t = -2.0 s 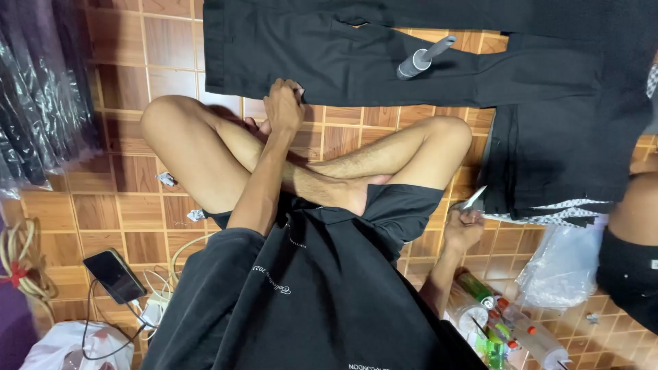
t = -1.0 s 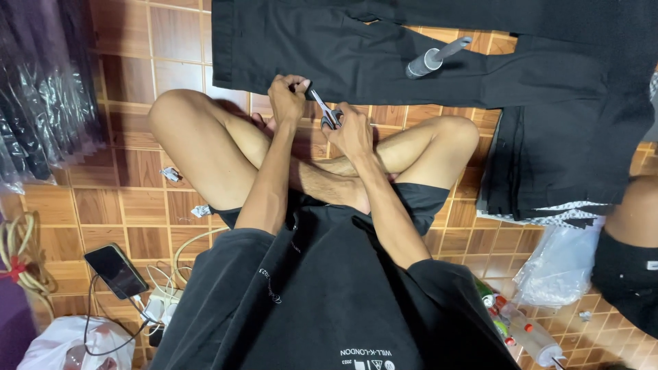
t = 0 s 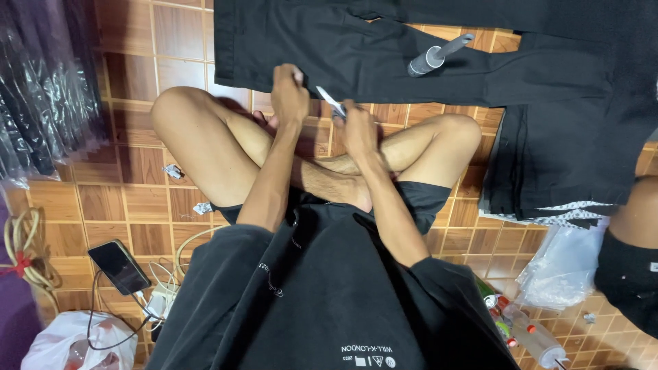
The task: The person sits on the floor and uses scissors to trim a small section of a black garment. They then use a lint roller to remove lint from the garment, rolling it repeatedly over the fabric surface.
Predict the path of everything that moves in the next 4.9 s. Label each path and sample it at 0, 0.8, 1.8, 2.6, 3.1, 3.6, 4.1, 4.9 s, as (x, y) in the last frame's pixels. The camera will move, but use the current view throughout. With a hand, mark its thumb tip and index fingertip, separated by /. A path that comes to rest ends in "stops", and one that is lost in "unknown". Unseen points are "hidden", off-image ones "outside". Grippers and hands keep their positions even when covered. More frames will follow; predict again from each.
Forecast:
left hand: (291, 86)/(300, 78) (312, 136)/(305, 102) (249, 101)/(241, 88) (231, 83)/(216, 56) stops
right hand: (341, 119)/(343, 112) (438, 213)/(437, 215) (311, 105)/(309, 97) (285, 90)/(279, 92) (275, 84)/(273, 86) (286, 85)/(276, 87) (291, 91)/(280, 90) (278, 91)/(279, 88)

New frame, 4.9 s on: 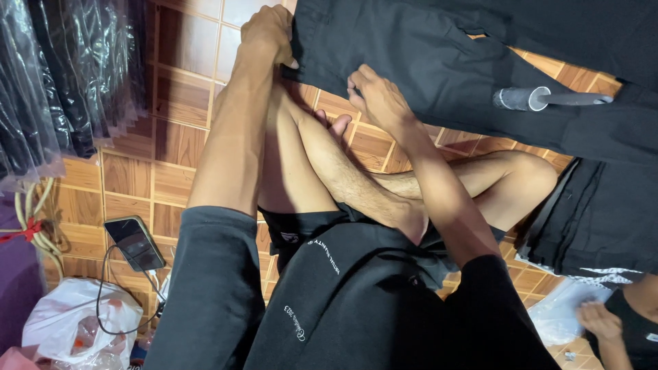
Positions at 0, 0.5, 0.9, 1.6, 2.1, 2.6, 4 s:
left hand: (298, 71)/(287, 37) (298, 72)/(287, 43) (298, 72)/(286, 48) (297, 70)/(284, 45) (296, 70)/(283, 48) (347, 76)/(348, 63) (339, 79)/(338, 77)
right hand: (352, 95)/(354, 92) (352, 94)/(353, 91) (357, 99)/(360, 96) (354, 89)/(352, 83) (372, 102)/(365, 89) (378, 86)/(381, 82) (468, 250)/(471, 253)

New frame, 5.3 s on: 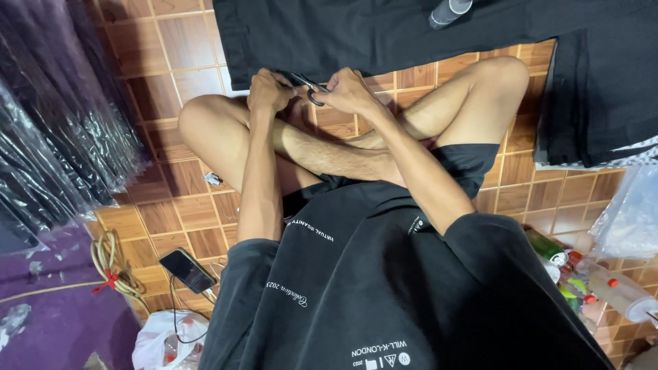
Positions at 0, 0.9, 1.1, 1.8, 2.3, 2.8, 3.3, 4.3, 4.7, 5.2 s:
black-handled scissors: (311, 87) (319, 81) (318, 82) (316, 87) (314, 79) (322, 66) (326, 67) (329, 96) (332, 92) (348, 81)
left hand: (290, 89)/(292, 89) (291, 93)/(292, 89) (294, 96)/(292, 92) (294, 96)/(290, 91) (294, 97)/(291, 92) (337, 116)/(341, 120) (263, 72)/(245, 71) (225, 35)/(221, 36) (151, 34)/(172, 53) (295, 75)/(304, 58)
right hand: (313, 100)/(328, 95) (313, 81)/(333, 85) (319, 84)/(333, 91) (324, 89)/(343, 90) (313, 79)/(328, 87) (322, 73)/(343, 83) (322, 84)/(323, 85) (326, 108)/(327, 106) (329, 106)/(329, 102) (341, 94)/(340, 93)

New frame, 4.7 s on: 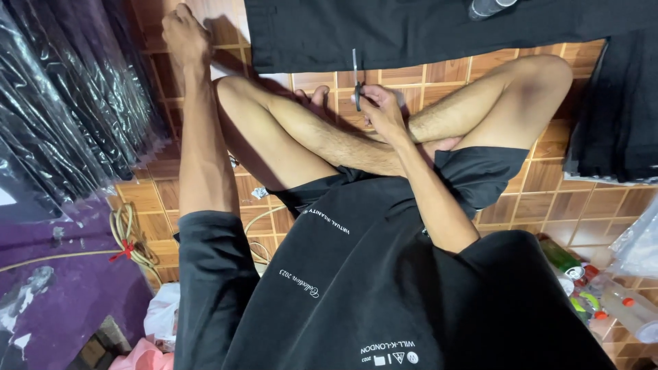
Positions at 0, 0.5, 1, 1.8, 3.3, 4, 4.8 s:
black-handled scissors: (357, 83) (374, 72) (371, 73) (371, 73) (386, 65) (393, 65) (394, 66)
left hand: (176, 10)/(195, 30) (319, 62)/(331, 44) (328, 58)/(325, 61) (273, 12)/(272, 27) (333, 49)/(333, 42) (332, 84)/(328, 78) (332, 76)/(334, 70)
right hand: (352, 98)/(353, 93) (365, 86)/(365, 84) (362, 85)/(363, 87) (363, 85)/(360, 87) (378, 79)/(374, 77) (384, 75)/(379, 81) (387, 74)/(383, 79)

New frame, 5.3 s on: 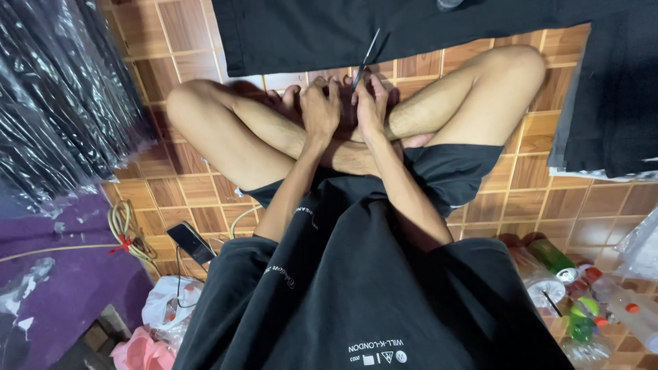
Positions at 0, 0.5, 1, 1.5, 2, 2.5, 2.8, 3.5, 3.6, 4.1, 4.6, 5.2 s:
black-handled scissors: (364, 63) (374, 63) (512, 130) (510, 159) hidden hidden hidden hidden hidden hidden hidden hidden
grey lint roller: (450, 2) (450, 2) (450, 2) (450, 2) (450, 2) outside outside outside outside outside outside (443, 10)
left hand: (333, 79)/(331, 84) (359, 129)/(357, 123) (292, 2)/outside outside outside outside outside outside outside outside outside outside
right hand: (356, 71)/(352, 79) (367, 75)/(368, 76) (496, 146)/(501, 140) (499, 161)/(500, 164) (529, 116)/(526, 141) outside outside outside outside outside (460, 17)/(453, 23) (433, 35)/(428, 58)

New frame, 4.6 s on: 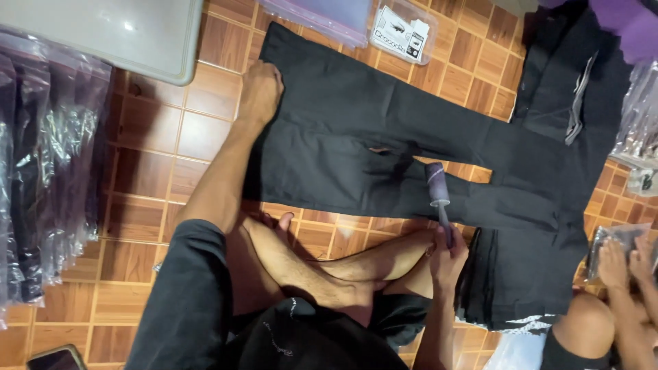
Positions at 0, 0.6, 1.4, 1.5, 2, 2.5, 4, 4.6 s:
black-handled scissors: hidden hidden hidden hidden hidden hidden (446, 338) (326, 147)
grey lint roller: (440, 201) (416, 205) (384, 212) (379, 212) (383, 186) (423, 115) stops
left hand: (275, 76)/(277, 80) (276, 80)/(276, 81) (263, 78)/(272, 74) (262, 77)/(272, 69) (261, 60)/(265, 63) (282, 85)/(278, 77) (267, 74)/(265, 70) (269, 79)/(267, 80)
right hand: (442, 229)/(435, 228) (423, 232)/(418, 245) (390, 240)/(378, 243) (384, 240)/(375, 234) (392, 218)/(396, 214) (432, 110)/(434, 117) (441, 333)/(447, 335) (323, 165)/(339, 147)

